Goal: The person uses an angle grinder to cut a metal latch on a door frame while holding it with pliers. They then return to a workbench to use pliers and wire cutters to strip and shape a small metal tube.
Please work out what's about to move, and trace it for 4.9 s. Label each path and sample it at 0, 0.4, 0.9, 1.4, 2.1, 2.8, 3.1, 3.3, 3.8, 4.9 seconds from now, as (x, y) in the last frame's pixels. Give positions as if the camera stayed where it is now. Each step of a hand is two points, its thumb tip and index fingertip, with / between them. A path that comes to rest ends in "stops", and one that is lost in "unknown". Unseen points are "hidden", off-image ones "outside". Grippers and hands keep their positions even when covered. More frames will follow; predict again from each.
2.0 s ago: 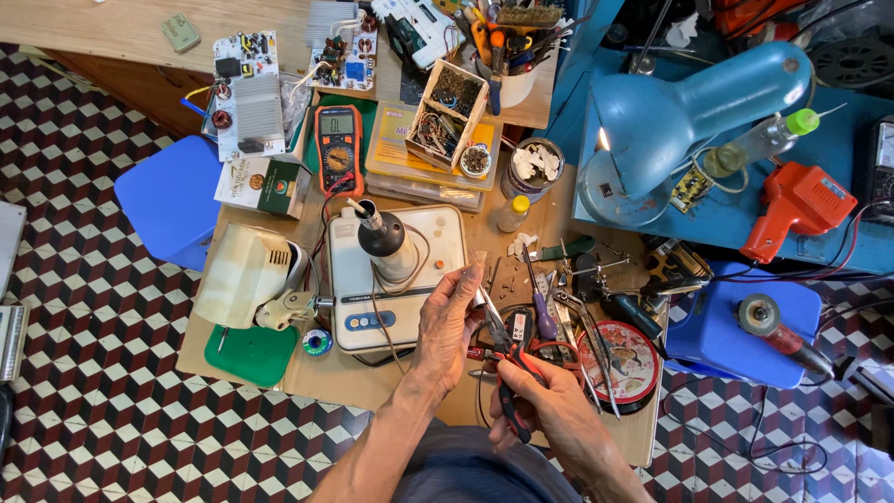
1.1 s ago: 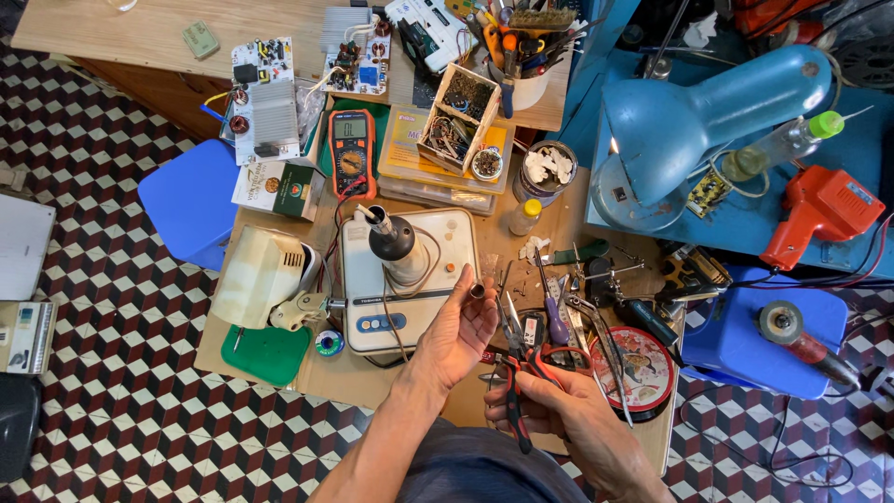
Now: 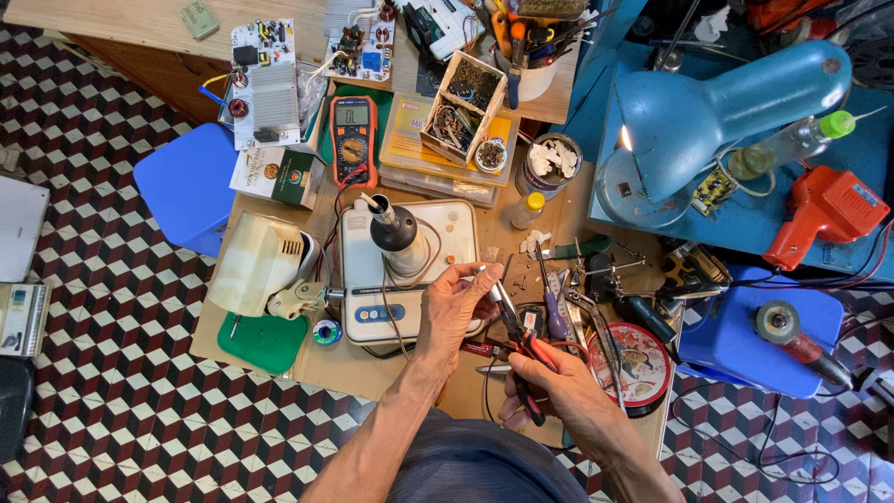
red and black needle-nose pliers: (524, 349) (527, 345) (526, 348) (526, 348) (526, 352) (504, 357) (514, 352) (517, 353) (525, 358) (527, 358)
small metal tube: (478, 271) (481, 271) (486, 274) (485, 279) (470, 284) (482, 289) (485, 285) (482, 279) (485, 296) (490, 288)
left hand: (493, 273)/(490, 273) (499, 273)/(497, 272) (505, 278)/(501, 275) (505, 282)/(500, 279) (463, 266)/(477, 273) (464, 271)/(484, 263) (474, 275)/(488, 260) (496, 298)/(485, 260) (490, 322)/(488, 265) (491, 287)/(502, 290)
right hand: (518, 355)/(510, 375) (520, 352)/(518, 380) (506, 352)/(515, 376) (507, 353)/(514, 377) (522, 364)/(503, 377) (501, 368)/(481, 378) (505, 359)/(491, 378) (506, 361)/(498, 381) (516, 371)/(521, 401) (518, 371)/(515, 394)

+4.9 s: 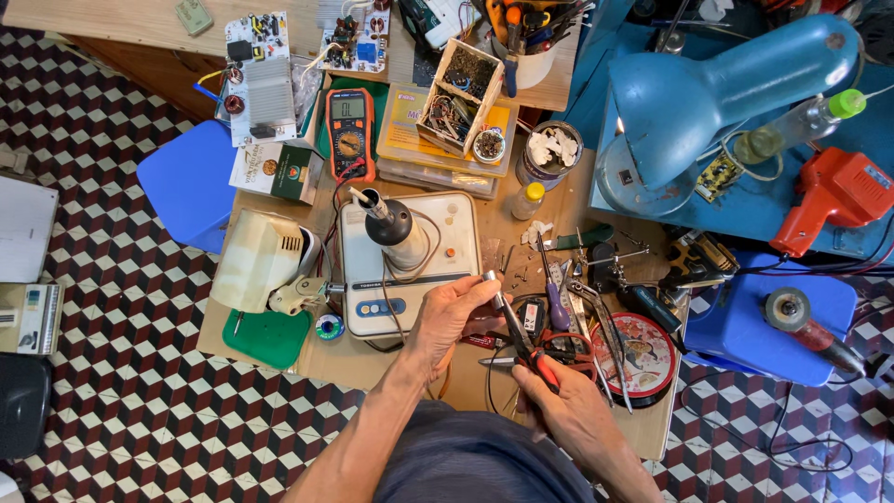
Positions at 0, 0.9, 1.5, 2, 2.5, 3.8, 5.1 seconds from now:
red and black needle-nose pliers: (529, 355) (528, 350) (528, 349) (526, 347) (525, 344) (519, 327) (540, 329)
small metal tube: (492, 284) (493, 278) (488, 278) (491, 277) (499, 285) (507, 269) (505, 263)
left hand: (492, 283)/(503, 285) (492, 281)/(499, 280) (495, 274)/(504, 281) (495, 273)/(502, 277) (485, 269)/(499, 272) (495, 256)/(514, 256) (496, 248)/(510, 244)
right hand: (520, 368)/(518, 391) (519, 364)/(519, 378) (521, 364)/(527, 377) (513, 361)/(523, 352) (518, 360)/(527, 333) (515, 350)/(495, 353) (533, 336)/(528, 366)

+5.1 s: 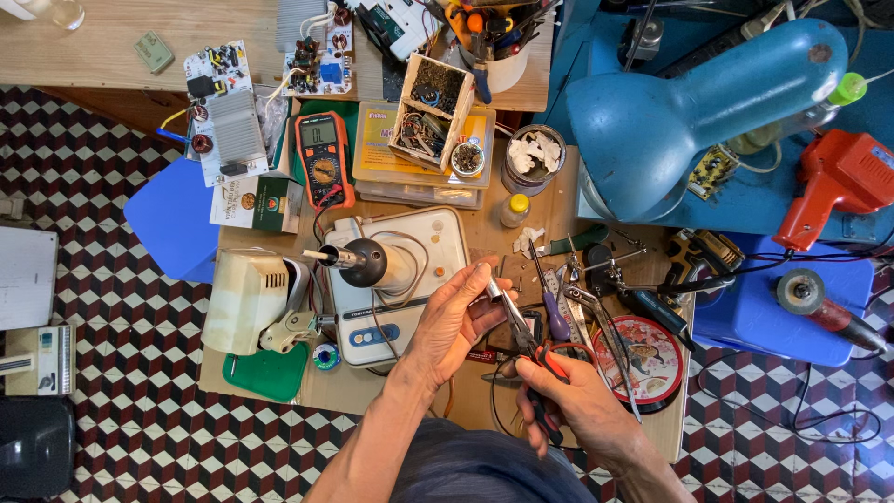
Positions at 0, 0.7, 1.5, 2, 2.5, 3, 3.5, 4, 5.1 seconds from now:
red and black needle-nose pliers: (534, 352) (537, 363) (537, 356) (520, 347) (525, 344) (530, 344) (531, 352) (531, 359) (560, 470)
small metal tube: (492, 286) (497, 285) (485, 271) (492, 280) (497, 276) (491, 268) (482, 271) (491, 290) (522, 385)
left hand: (479, 273)/(496, 264) (499, 284)/(508, 288) (477, 254)/(487, 252) (482, 263)/(497, 264) (482, 262)/(494, 259) (480, 267)/(486, 256) (465, 262)/(486, 262) (475, 272)/(486, 257) (518, 387)/(529, 356)
right hand: (526, 360)/(525, 392) (525, 372)/(527, 395) (529, 368)/(517, 385) (522, 357)/(498, 372) (521, 355)/(502, 375) (525, 354)/(508, 368) (523, 366)/(509, 378) (521, 371)/(509, 384) (551, 454)/(543, 438)

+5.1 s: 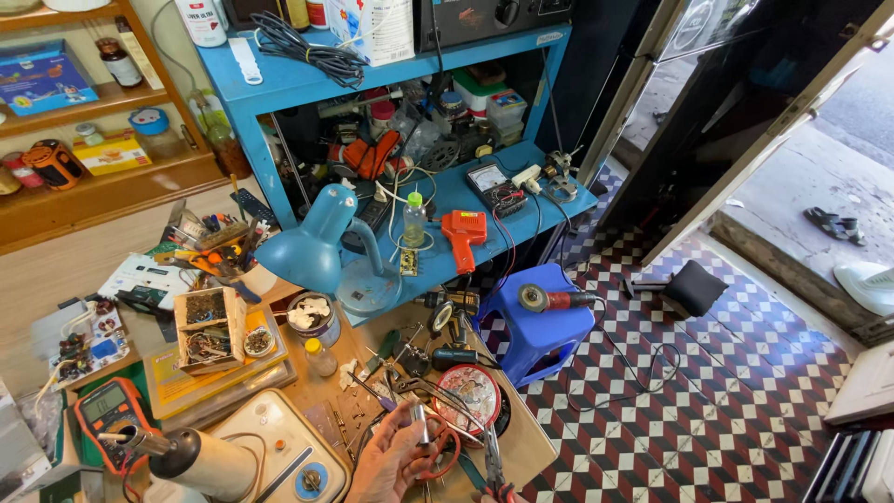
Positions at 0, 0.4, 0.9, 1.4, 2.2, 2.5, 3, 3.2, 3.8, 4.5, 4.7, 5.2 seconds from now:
red and black needle-nose pliers: (497, 481) (547, 449) (611, 467) (643, 462) (632, 479) (624, 491) (608, 499) (593, 496) (487, 449) (378, 458) (364, 434) (363, 389)
small metal tube: (419, 425) (479, 403) (539, 446) (584, 434) (588, 450) (571, 458) (556, 464) (544, 459) (343, 466) (302, 428) (304, 408) (304, 351)
left hand: (413, 423)/(413, 405) (474, 418)/(474, 404) (526, 443)/(516, 418) (581, 443)/(563, 410) (586, 455)/(566, 423) (585, 465)/(577, 450) (563, 470)/(562, 450) (550, 470)/(549, 451) (337, 487)/(341, 470) (288, 433)/(298, 423) (286, 412)/(298, 402) (288, 344)/(305, 343)
right hand: (481, 471)/(474, 471) (549, 467)/(541, 480) (623, 486)/outside (653, 483)/(647, 497) (638, 496)/outside outside outside outside (485, 461)/(487, 480) (370, 470)/(376, 492) (354, 448)/(355, 469) (357, 394)/(352, 411)

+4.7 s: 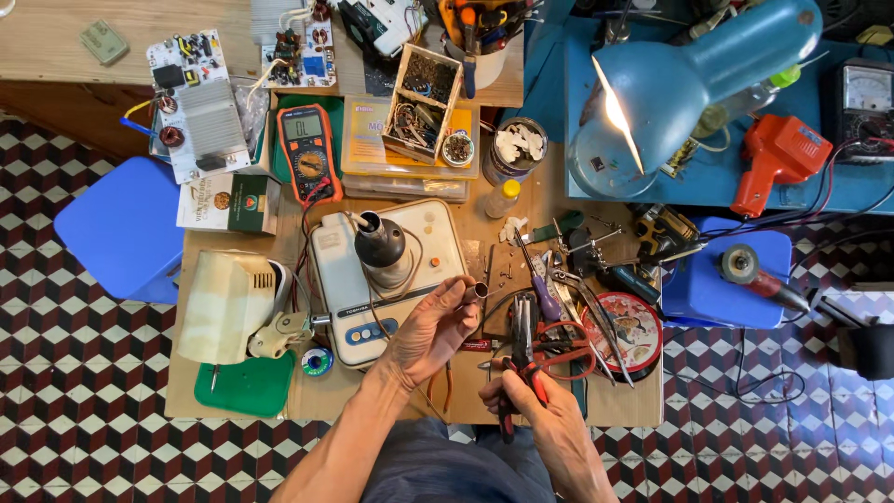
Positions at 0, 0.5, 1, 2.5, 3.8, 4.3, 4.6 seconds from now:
red and black needle-nose pliers: (522, 363) (549, 318) (547, 267) (534, 270) (547, 273) stops
small metal tube: (475, 293) (514, 235) (515, 202) (503, 223) (525, 216) (536, 201) (537, 201)
left hand: (456, 286)/(470, 281) (499, 213)/(519, 225) (500, 174)/(519, 192) (505, 204)/(509, 221) (531, 186)/(524, 204) (531, 178)/(544, 181) (531, 179)/(540, 178)
right hand: (510, 375)/(493, 386) (543, 324)/(520, 328) (542, 275)/(524, 295) (534, 269)/(514, 289) (536, 278)/(530, 309) (541, 284)/(523, 304) (544, 278)/(528, 302)

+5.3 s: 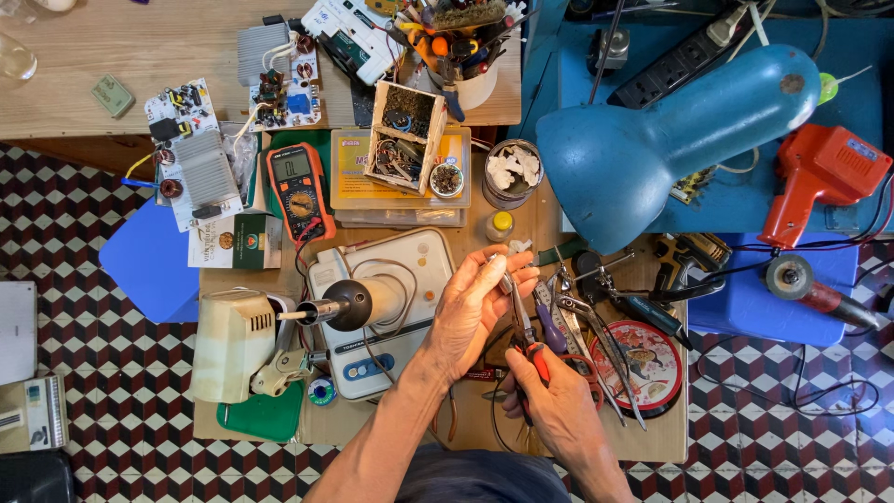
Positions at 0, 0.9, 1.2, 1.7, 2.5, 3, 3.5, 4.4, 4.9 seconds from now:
red and black needle-nose pliers: (528, 344) (537, 341) (541, 346) (550, 347) (550, 344) (561, 349) (509, 369) (528, 390) (526, 378)
small metal tube: (504, 281) (505, 271) (505, 274) (500, 271) (501, 271) (500, 292) (234, 351) (284, 365) (307, 413)
left hand: (495, 262)/(507, 252) (510, 284)/(512, 249) (489, 265)/(502, 250) (486, 262)/(506, 256) (488, 261)/(505, 258) (485, 292)/(490, 270) (232, 370)/(210, 333) (299, 388)/(285, 333) (315, 436)/(311, 388)
right hand: (515, 353)/(512, 376) (527, 353)/(539, 347) (532, 361)/(533, 359) (540, 356)/(536, 366) (539, 353)/(533, 364) (547, 354)/(538, 354) (500, 384)/(498, 392) (520, 404)/(528, 414) (521, 392)/(538, 394)

